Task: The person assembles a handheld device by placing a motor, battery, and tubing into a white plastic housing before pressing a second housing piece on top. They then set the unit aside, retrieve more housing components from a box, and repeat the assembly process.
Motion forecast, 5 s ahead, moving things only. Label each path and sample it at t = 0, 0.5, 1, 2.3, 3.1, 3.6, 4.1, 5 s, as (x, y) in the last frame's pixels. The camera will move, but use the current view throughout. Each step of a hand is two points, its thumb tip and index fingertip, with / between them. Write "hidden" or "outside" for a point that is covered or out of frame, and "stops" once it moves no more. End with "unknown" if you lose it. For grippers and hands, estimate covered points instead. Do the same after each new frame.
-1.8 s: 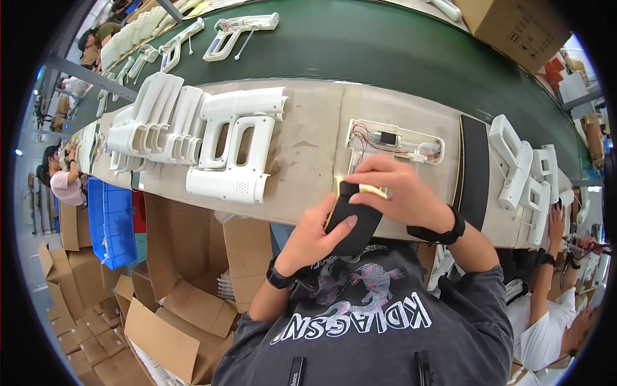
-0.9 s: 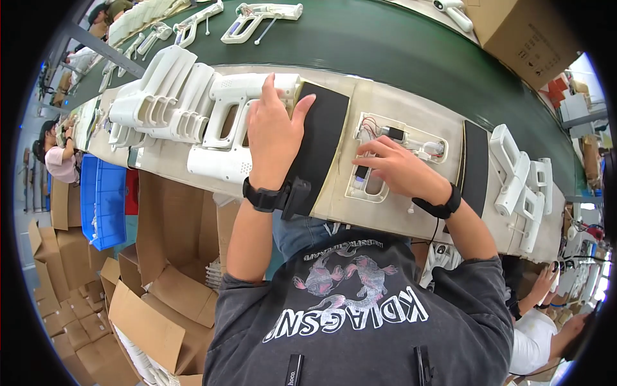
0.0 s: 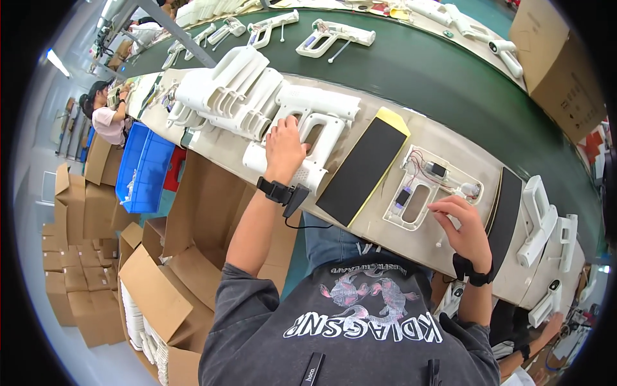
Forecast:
black foam sheet with yellow backing: (364, 166) (364, 166) (364, 166) (364, 166) (364, 166) (364, 166) (364, 166) (377, 150)
white housing with motor and battery: (427, 181) (427, 181) (427, 181) (430, 190) (429, 186) (467, 252) (553, 269) (549, 271)
white housing cover: (291, 157) (299, 163) (409, 179) (441, 178) (437, 178) (483, 245) (556, 269) (549, 269)
left hand: (303, 144)/(293, 124) (297, 154)/(302, 133) (396, 235)/(402, 231) (415, 177)/(423, 147) (407, 184)/(417, 152) (431, 240)/(463, 210) (405, 194)/(414, 176) (376, 176)/(359, 143)
right hand: (438, 216)/(432, 206) (446, 213)/(440, 203) (461, 202)/(456, 164) (467, 207)/(477, 174) (462, 193)/(466, 174) (488, 279)/(520, 237) (544, 305)/(544, 300) (517, 184)/(517, 167)

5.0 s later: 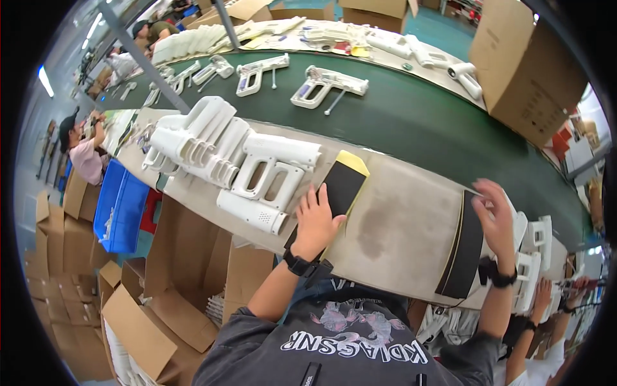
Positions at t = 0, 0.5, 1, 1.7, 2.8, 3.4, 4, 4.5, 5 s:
black foam sheet with yellow backing: (340, 189) (320, 221) (293, 229) (311, 242) (347, 252) (359, 261) (348, 268) (340, 260) (345, 257)
white housing with motor and battery: (328, 84) (331, 82) (349, 88) (389, 219) stops
small black foam pad: hidden hidden hidden hidden hidden hidden (367, 259) (401, 206) (394, 208)
left hand: (341, 214)/(322, 184) (318, 251)/(307, 234) (299, 257)/(289, 223) (291, 242)/(301, 234) (337, 257)/(341, 247) (353, 272)/(356, 252) (346, 267)/(339, 246) (336, 258)/(337, 244) (343, 251)/(342, 239)
right hand: (478, 203)/(477, 186) (315, 111)/(317, 106) (343, 127)/(343, 123) (369, 265)/(370, 257) (398, 213)/(400, 202) (379, 263)/(377, 245) (367, 274)/(363, 255) (401, 211)/(402, 200) (382, 232)/(381, 217)

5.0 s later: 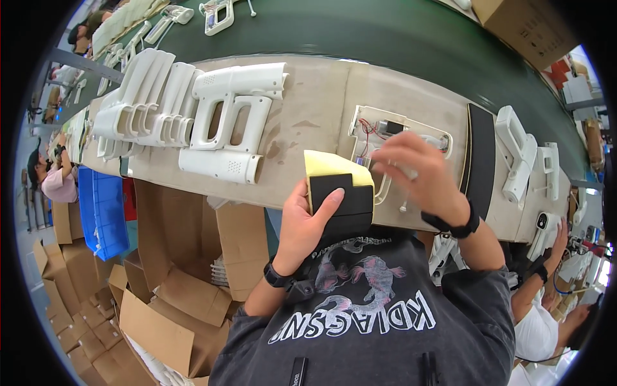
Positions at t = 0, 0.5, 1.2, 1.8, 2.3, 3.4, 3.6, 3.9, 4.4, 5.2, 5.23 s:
black foam sheet with yellow backing: (341, 197) (341, 219) (298, 204) (321, 104) stops
white housing with motor and battery: (390, 137) (390, 137) (390, 137) (390, 137) (390, 137) (392, 145) (391, 145) (389, 146) (385, 143) (542, 194) (542, 192)
white housing cover: (226, 156) (226, 156) (226, 156) (226, 156) (228, 155) (399, 138) (399, 137) (396, 136) (393, 136) (546, 195) (545, 192)
small black foam pad: hidden (355, 209) (358, 172) (357, 169) (357, 169) hidden hidden hidden hidden hidden hidden
left hand: (338, 192)/(334, 175) (345, 223)/(338, 210) (280, 191)/(282, 177) (294, 73)/(266, 55) (229, 117)/(219, 107) (369, 144)/(374, 101) (369, 140)/(378, 101) (370, 139)/(377, 104) (363, 140)/(374, 105) (377, 120)/(379, 90) (371, 120)/(373, 93)
right hand: (383, 160)/(380, 141) (366, 211)/(353, 197) (381, 173)/(355, 165) (422, 165)/(410, 157) (427, 168)/(419, 159) (438, 160)/(443, 125) (438, 161)/(443, 126) (434, 162)/(438, 127) (431, 151)/(428, 123) (538, 241)/(537, 230) (537, 242)/(536, 233)

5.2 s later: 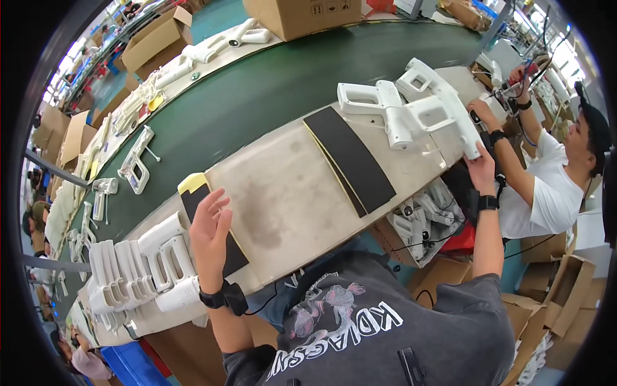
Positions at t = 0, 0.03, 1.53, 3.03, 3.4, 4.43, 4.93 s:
stack of white housing covers: hidden hidden outside (259, 369) (243, 373) (200, 382) (201, 258)
left hand: (226, 212)/(217, 190) (224, 215)/(216, 194) (239, 321)/(235, 317) (269, 365)/(286, 371) (252, 363)/(260, 368) (261, 330)/(214, 329) (256, 220)/(213, 218)
right hand: (473, 143)/(466, 135) (475, 143)/(468, 137) (236, 221)/(217, 210) (262, 368)/(260, 357) (242, 365)/(245, 358) (218, 328)/(177, 295) (232, 181)/(223, 199)

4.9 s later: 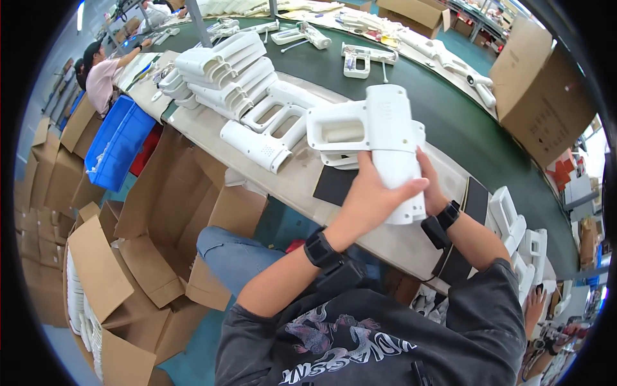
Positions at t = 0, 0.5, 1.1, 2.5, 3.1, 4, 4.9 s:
stack of white housing covers: (381, 140) (310, 69) (292, 72) (276, 97) (283, 99) (298, 78) (300, 80)
pair of white housing covers: hidden hidden hidden (251, 109) (184, 148) (179, 171) (197, 166)
left hand: (421, 179)/(383, 141) (365, 68)/(337, 80) (339, 64)/(314, 74) (275, 138)/(217, 133) (209, 171)/(203, 154) (201, 200)/(195, 177) (227, 193)/(210, 173)
right hand: (413, 144)/(384, 144) (347, 74)/(323, 75) (327, 70)/(314, 73) (325, 92)/(308, 69) (329, 116)/(318, 79) (325, 98)/(345, 67) (323, 86)/(316, 67)

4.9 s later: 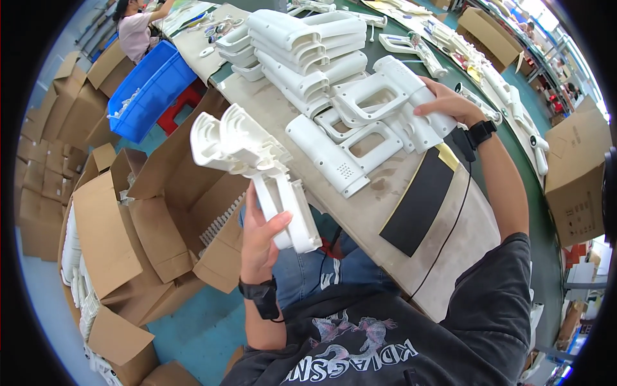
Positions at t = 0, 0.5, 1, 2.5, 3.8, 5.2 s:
stack of white housing covers: (397, 98) (403, 98) (397, 101) (375, 100) (379, 110) (379, 110)
pair of white housing covers: (254, 166) (283, 159) (292, 150) (290, 150) (390, 77) (346, 88)
left hand: (290, 214)/(265, 173) (318, 192)/(277, 164) (327, 186)/(276, 161) (323, 192)/(264, 162) (355, 104)/(361, 44) (203, 155)/(197, 148)
right hand: (415, 112)/(406, 81) (428, 113)/(411, 82) (422, 111)/(399, 86) (395, 113)/(396, 90) (424, 136)/(452, 97) (292, 207)/(278, 197)

